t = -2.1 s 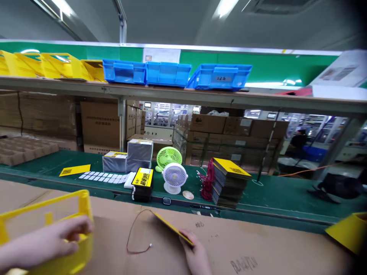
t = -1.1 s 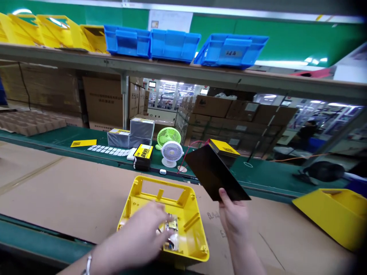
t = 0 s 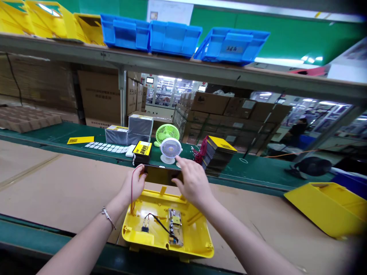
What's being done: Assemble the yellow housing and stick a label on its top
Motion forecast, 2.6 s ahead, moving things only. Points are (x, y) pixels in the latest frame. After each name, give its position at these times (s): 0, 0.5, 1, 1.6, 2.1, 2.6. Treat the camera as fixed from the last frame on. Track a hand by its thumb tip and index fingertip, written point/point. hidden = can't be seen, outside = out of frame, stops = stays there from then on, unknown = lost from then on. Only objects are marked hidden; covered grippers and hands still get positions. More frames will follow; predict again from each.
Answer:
yellow plastic housing: (167, 224) (167, 224) (167, 224) (167, 224) (178, 223) (174, 191)
yellow QR code panel with wire: (162, 175) (161, 185) (167, 185) (163, 186) (168, 187) (172, 181)
left hand: (147, 173)/(151, 171) (149, 177)/(155, 174) (168, 217)/(184, 218) (149, 179)/(147, 178) (146, 177)/(148, 178) (148, 197)/(156, 180)
right hand: (177, 177)/(176, 158) (172, 182)/(172, 182) (155, 192)/(149, 192) (164, 188)/(162, 188) (189, 184)/(187, 185) (196, 197)/(193, 193)

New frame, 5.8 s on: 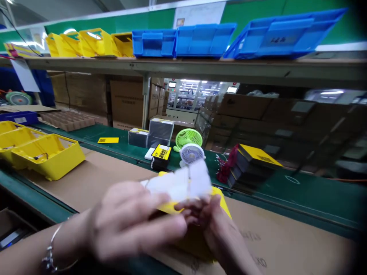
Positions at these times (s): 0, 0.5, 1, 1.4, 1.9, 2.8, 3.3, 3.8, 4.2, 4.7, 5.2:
clear sheet of white adhesive pads: (177, 183) (183, 218) (156, 228) (160, 238) (161, 240) (163, 235) (131, 226) (125, 230) (126, 229) stops
single white adhesive pad: hidden (193, 222) (171, 230) (173, 240) (175, 237) (175, 234) (193, 258) hidden hidden hidden hidden
left hand: (155, 229)/(184, 228) (145, 203)/(147, 189) (163, 226)/(163, 212) (171, 239)/(171, 228) (176, 238)/(174, 220) (173, 235)/(171, 217) (130, 205)/(129, 190) (128, 215)/(127, 203) stops
right hand: (215, 193)/(187, 186) (203, 222)/(207, 202) (179, 241)/(175, 228) (175, 247)/(171, 238) (177, 243)/(174, 230) (176, 246)/(169, 231) (211, 274)/(202, 262) (187, 215)/(186, 201) (184, 215)/(187, 199) stops

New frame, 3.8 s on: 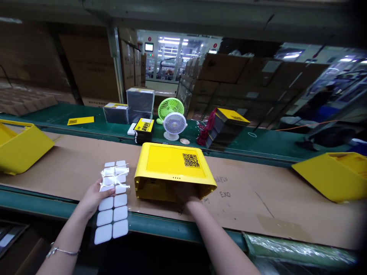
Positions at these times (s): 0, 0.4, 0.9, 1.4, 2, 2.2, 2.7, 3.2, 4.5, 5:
clear sheet of white adhesive pads: (113, 201) (115, 199) (115, 198) (115, 198) (116, 197) (115, 188) (114, 148) (113, 158) stops
left hand: (116, 188)/(114, 178) (118, 188)/(116, 179) (119, 189)/(117, 178) (119, 189)/(117, 178) (120, 187)/(118, 177) (119, 176)/(117, 162) (117, 154)/(115, 146) (135, 181)/(140, 158) (143, 136)/(141, 123) (138, 129)/(138, 129)
right hand: (174, 175)/(172, 164) (170, 176)/(173, 163) (170, 177)/(171, 164) (168, 176)/(170, 162) (163, 195)/(161, 178) (160, 196)/(160, 176) (159, 194)/(160, 175) (158, 193)/(159, 172) (165, 184)/(167, 171) (164, 189)/(165, 177)

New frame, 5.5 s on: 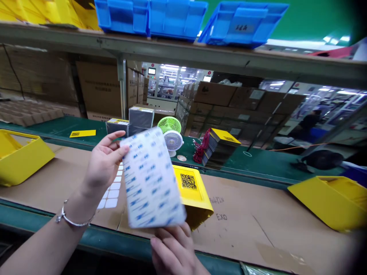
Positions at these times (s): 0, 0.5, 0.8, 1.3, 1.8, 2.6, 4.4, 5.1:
yellow and black printed label: (152, 178) (128, 232) (123, 241) (120, 243) (130, 246) (152, 237) (156, 195) (171, 181)
white and blue 3M backing paper: (152, 178) (128, 232) (123, 241) (120, 243) (130, 246) (151, 239) hidden hidden
left hand: (129, 146)/(125, 133) (138, 193)/(140, 168) (128, 206)/(132, 181) (127, 211)/(133, 186) (138, 221)/(146, 194) (153, 206)/(180, 216) (130, 165)/(141, 152) (168, 202)/(169, 171)
right hand: (158, 249)/(152, 239) (178, 208)/(178, 189) (164, 208)/(170, 180) (168, 199)/(166, 184) (154, 219)/(146, 205) (172, 209)/(169, 206) unknown

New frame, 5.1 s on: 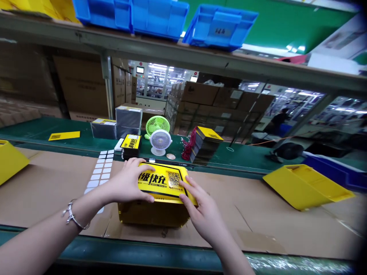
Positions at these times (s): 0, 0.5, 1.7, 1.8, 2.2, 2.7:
yellow plastic housing: (156, 195) (156, 195) (156, 195) (156, 195) (159, 192) (186, 185)
left hand: (154, 202)/(155, 171) (157, 199)/(156, 170) (171, 196)/(166, 166) (167, 195)/(164, 165) (122, 195)/(125, 178) (162, 190)/(157, 176)
right hand: (182, 195)/(182, 181) (186, 195)/(186, 184) (163, 178)/(164, 162) (163, 187)/(164, 166) (184, 222)/(180, 205) (170, 212)/(173, 190)

